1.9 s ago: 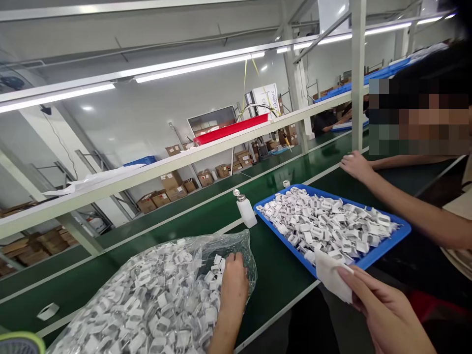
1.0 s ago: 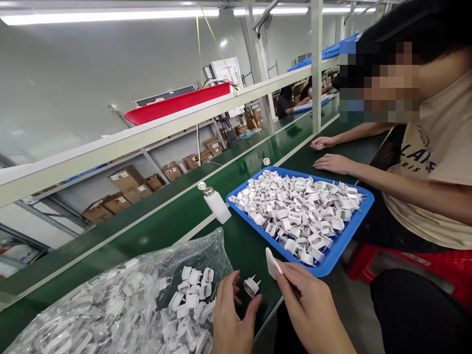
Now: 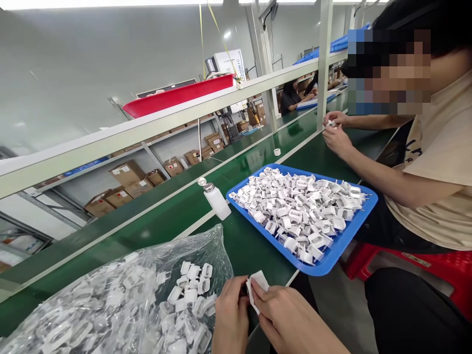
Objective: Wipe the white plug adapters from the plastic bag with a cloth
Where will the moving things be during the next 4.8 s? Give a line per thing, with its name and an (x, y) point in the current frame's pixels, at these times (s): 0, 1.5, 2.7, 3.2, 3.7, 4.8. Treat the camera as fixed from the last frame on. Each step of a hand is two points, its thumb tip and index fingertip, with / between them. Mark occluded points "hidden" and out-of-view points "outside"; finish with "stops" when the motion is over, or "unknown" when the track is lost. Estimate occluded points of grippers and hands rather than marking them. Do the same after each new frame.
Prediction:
white wiping cloth: (257, 289) (282, 267) hidden hidden (292, 276) (262, 283)
white plug adapter: (246, 291) (241, 284) (278, 237) hidden hidden hidden
white plug adapter: hidden hidden hidden hidden (215, 272) (249, 287)
left hand: (239, 300)/(252, 283) (240, 295)/(246, 282) (286, 238)/(279, 218) (216, 266)/(222, 271) (213, 280)/(222, 266) (242, 297)/(253, 280)
right hand: (265, 313)/(249, 294) (286, 289)/(276, 268) unknown

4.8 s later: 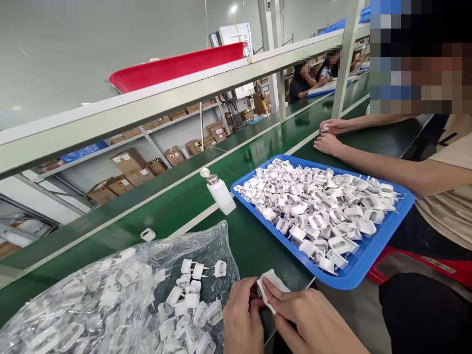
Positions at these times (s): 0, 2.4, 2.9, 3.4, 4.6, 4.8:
white wiping cloth: (271, 288) hidden hidden (333, 273) (272, 285) (269, 279)
white plug adapter: (256, 291) hidden (281, 214) hidden hidden hidden
white plug adapter: (220, 268) (220, 268) (220, 268) (220, 272) (263, 287) (263, 284)

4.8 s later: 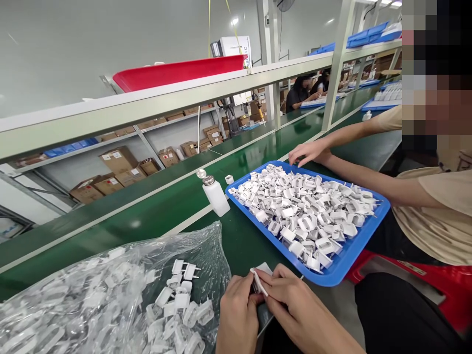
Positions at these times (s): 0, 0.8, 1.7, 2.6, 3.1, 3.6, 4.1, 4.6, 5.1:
white wiping cloth: (260, 278) (271, 319) (261, 294) (272, 293) (270, 298) (260, 288) (253, 280) (251, 281) (243, 296)
white plug adapter: (254, 285) (256, 295) (251, 295) (253, 292) (242, 287) (249, 287) (248, 292) (247, 297) (246, 300)
left hand: (247, 293)/(260, 275) (244, 305)/(254, 281) (240, 303)/(257, 282) (252, 302)/(255, 282) (252, 292)/(238, 278) (254, 295)/(237, 274) (245, 288)/(251, 291) (248, 305)/(250, 285) (242, 308)/(258, 300)
right hand: (264, 290)/(267, 318) (283, 326)/(273, 336) (267, 318)/(248, 297) (271, 283)/(266, 313) (278, 296)/(272, 317) unknown

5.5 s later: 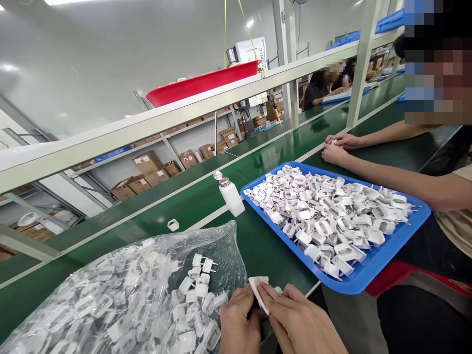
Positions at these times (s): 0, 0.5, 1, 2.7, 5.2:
white wiping cloth: (260, 292) (264, 289) (273, 290) (368, 233) hidden
white plug adapter: (259, 296) (258, 299) (267, 288) (346, 230) hidden
left hand: (255, 309)/(270, 292) (267, 308)/(266, 296) (270, 293)/(271, 293) (360, 234)/(350, 241) unknown
right hand: (275, 311)/(256, 292) (279, 310)/(256, 282) (279, 294)/(265, 274) (362, 253)/(371, 225) (333, 119)/(325, 127)

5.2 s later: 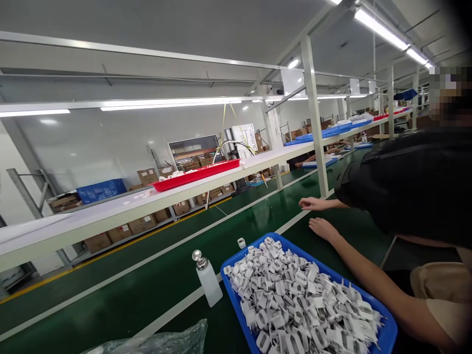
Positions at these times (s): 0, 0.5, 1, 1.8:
right hand: (301, 210)/(297, 214) (240, 224)/(243, 228) (285, 217)/(283, 226) (286, 226)/(281, 237)

